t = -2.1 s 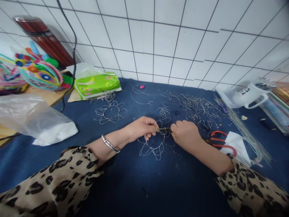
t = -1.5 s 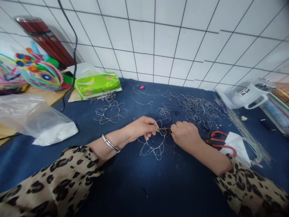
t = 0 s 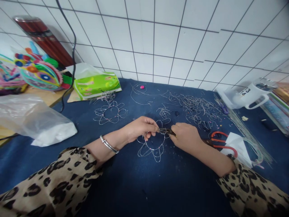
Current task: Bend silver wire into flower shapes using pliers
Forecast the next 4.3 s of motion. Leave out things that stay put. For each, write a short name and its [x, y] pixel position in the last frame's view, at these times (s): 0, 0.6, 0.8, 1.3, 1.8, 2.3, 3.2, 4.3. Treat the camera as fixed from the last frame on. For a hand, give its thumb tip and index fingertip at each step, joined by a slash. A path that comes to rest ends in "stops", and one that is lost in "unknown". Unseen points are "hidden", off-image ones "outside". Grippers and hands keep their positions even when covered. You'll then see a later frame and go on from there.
silver wire flower: [154, 141] [155, 140] [155, 140] [154, 139] [155, 134] [157, 138] stops
yellow-handled pliers: [169, 131] [170, 130] [171, 130] [170, 132] [179, 126] stops
right hand: [171, 133]/[175, 134] [170, 133]/[176, 135] [171, 134]/[176, 135] [170, 135]/[175, 135] [173, 127]/[175, 129] [171, 130]/[174, 136] [171, 130]/[171, 134] [171, 129]/[170, 129]

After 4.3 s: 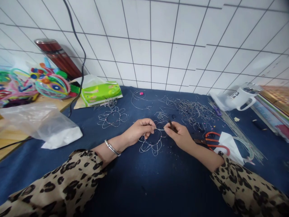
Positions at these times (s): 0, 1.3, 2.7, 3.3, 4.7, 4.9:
silver wire flower: [153, 137] [154, 136] [154, 136] [155, 137] [159, 138] [158, 138]
left hand: [155, 129]/[155, 128] [156, 128]/[156, 127] [157, 128]/[156, 127] [158, 126]/[157, 127] [157, 136]/[162, 136] [158, 134]/[162, 135]

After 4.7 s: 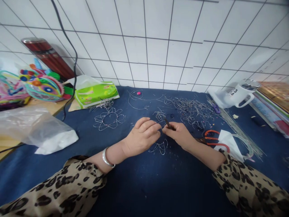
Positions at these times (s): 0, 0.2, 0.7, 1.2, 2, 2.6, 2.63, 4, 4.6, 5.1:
yellow-handled pliers: [170, 127] [170, 126] [170, 127] [169, 128] [170, 128] [169, 129] [169, 129] [167, 130] stops
left hand: [155, 136]/[161, 137] [156, 135]/[161, 135] [157, 135]/[160, 134] [155, 135]/[158, 135] [153, 130]/[156, 129] [151, 131]/[156, 131] [151, 131]/[156, 131] [154, 139]/[155, 139] [154, 131]/[156, 132] [154, 126]/[154, 127]

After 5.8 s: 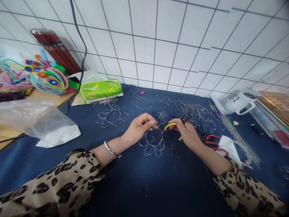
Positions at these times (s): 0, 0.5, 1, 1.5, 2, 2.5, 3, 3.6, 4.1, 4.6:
silver wire flower: [154, 137] [153, 136] [153, 136] [154, 138] [154, 140] [155, 142] [155, 142] [155, 143] [156, 143] [158, 142]
yellow-handled pliers: [181, 122] [179, 125] [171, 131] [168, 132] stops
left hand: [155, 121]/[155, 122] [154, 120]/[154, 122] [154, 120]/[153, 122] [155, 123]/[155, 123] [157, 124]/[156, 126] stops
right hand: [177, 121]/[170, 124] [175, 125]/[175, 128] [167, 136]/[169, 134] [167, 136]/[173, 132] stops

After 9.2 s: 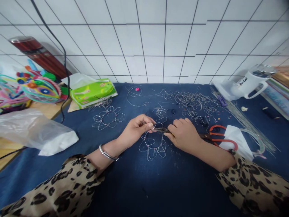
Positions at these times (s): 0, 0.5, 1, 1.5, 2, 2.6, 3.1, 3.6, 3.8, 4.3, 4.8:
silver wire flower: [153, 140] [152, 141] [154, 141] [156, 140] [158, 137] stops

